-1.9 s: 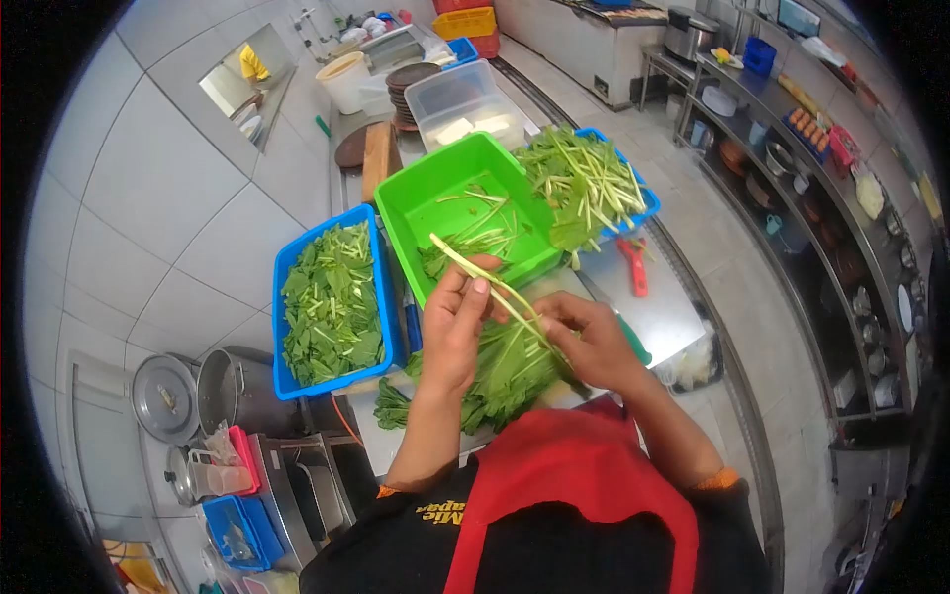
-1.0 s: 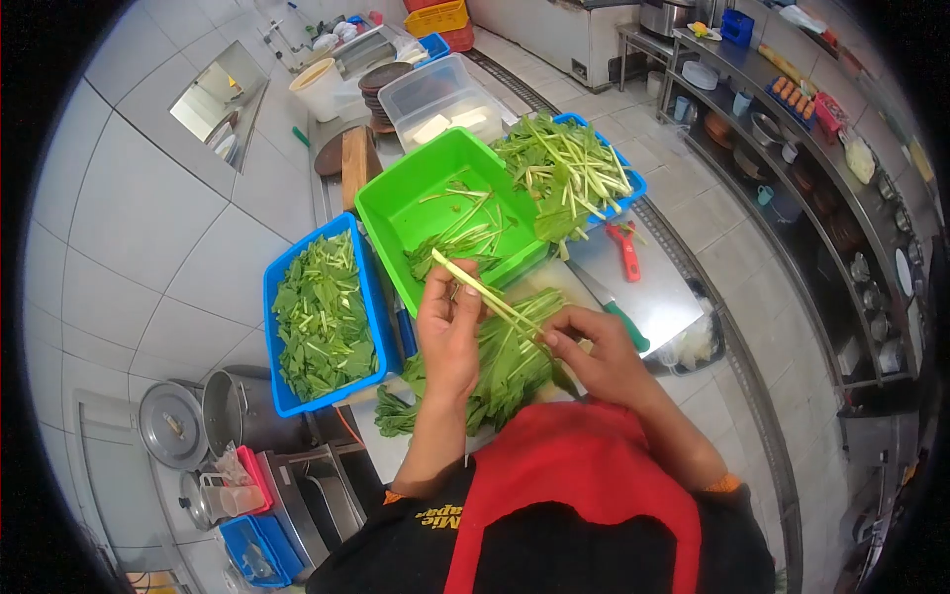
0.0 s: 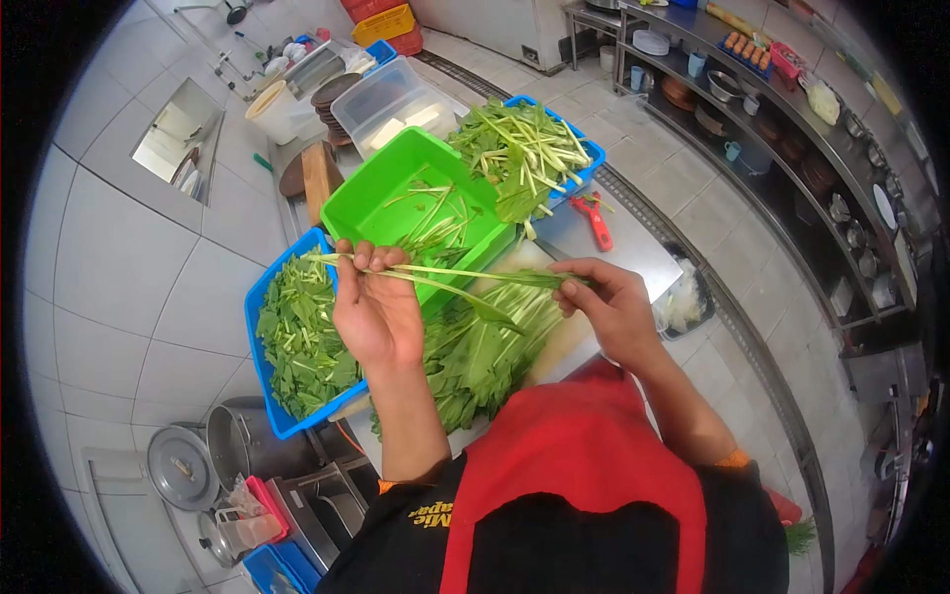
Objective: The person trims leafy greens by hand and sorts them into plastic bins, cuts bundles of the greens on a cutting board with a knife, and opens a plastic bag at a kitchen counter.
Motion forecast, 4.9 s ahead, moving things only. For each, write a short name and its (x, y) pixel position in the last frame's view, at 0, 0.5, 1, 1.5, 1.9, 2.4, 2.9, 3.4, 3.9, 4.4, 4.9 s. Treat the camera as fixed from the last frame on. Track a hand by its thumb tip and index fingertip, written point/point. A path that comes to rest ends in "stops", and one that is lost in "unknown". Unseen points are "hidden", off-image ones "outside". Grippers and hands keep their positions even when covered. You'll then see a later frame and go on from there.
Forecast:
leafy green stalk: (438, 278) (445, 292) (468, 300) (499, 285) (647, 301) (641, 312) (635, 322) (575, 237) (545, 261) (471, 347) (452, 330)
left hand: (343, 252)/(343, 243) (346, 265)/(349, 261) (355, 282)/(354, 281) (383, 256)/(400, 257) (636, 226)/(644, 192) (701, 406)/(722, 370) (627, 287)/(646, 296) (567, 225)/(602, 244) (541, 256)/(572, 263) (422, 321)/(436, 313) (412, 340)/(407, 332)
right hand: (566, 281)/(551, 266) (570, 263)/(564, 269) (576, 256)/(578, 274) (688, 242)/(678, 261) (696, 345)/(711, 340) (718, 397)/(720, 393) (624, 369)/(637, 357) (596, 359)/(588, 330) (582, 311)/(575, 280) (542, 349)/(531, 356) (531, 287)/(524, 283)

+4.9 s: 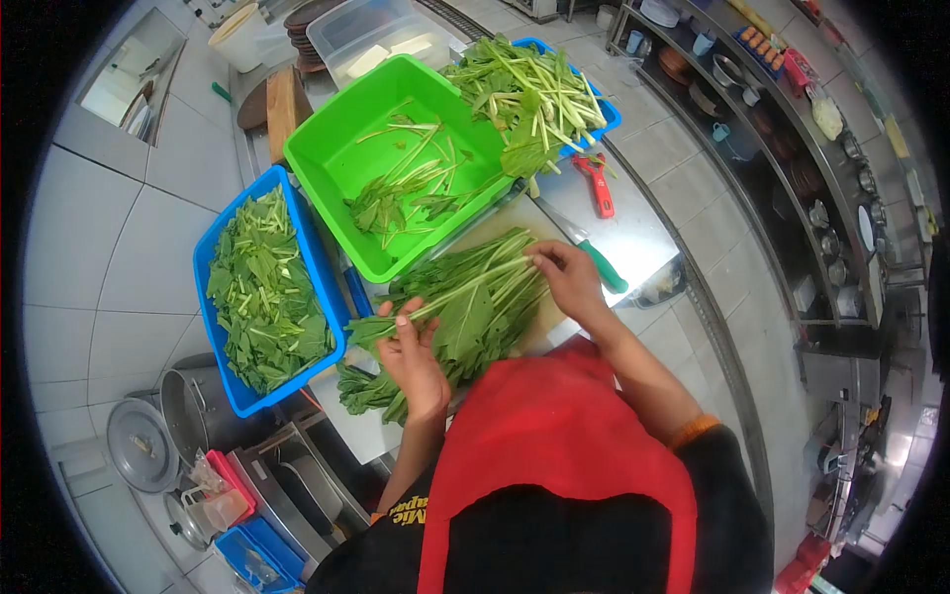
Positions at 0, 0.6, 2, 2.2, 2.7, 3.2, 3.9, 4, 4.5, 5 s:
bundle of leafy greens: (463, 319) (422, 321) (466, 313) (489, 317) (497, 325) (524, 321) hidden hidden hidden hidden
left hand: (400, 312)/(391, 300) (512, 294)/(491, 256) (527, 265)/(513, 232) (529, 269)/(516, 233) (536, 309)/(525, 240) (548, 307)/(540, 229) (721, 395)/(734, 389) (714, 402)/(723, 395) (654, 333)/(656, 326) (658, 327)/(659, 318)
right hand: (537, 255)/(528, 248) (544, 239)/(534, 236) (541, 251)/(544, 225) (543, 256)/(546, 230) (548, 256)/(555, 228) (661, 387)/(673, 374) (662, 405)/(660, 396) (668, 413)/(665, 406) (584, 473)/(576, 472) (585, 460)/(577, 461)

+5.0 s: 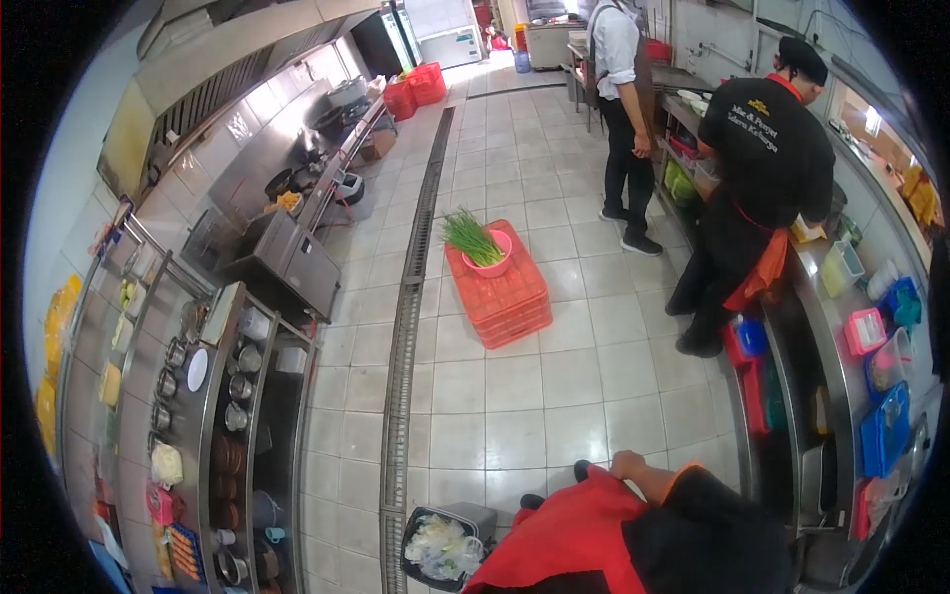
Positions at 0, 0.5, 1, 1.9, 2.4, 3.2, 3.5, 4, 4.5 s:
left hand: (490, 557)/(482, 556) (480, 573)/(471, 573) (454, 583)/(442, 583) (432, 582)/(431, 583) (432, 582)/(431, 583) (451, 583)/(454, 587) (458, 581)/(459, 586) (425, 586)/(430, 589) (425, 586)/(430, 587)

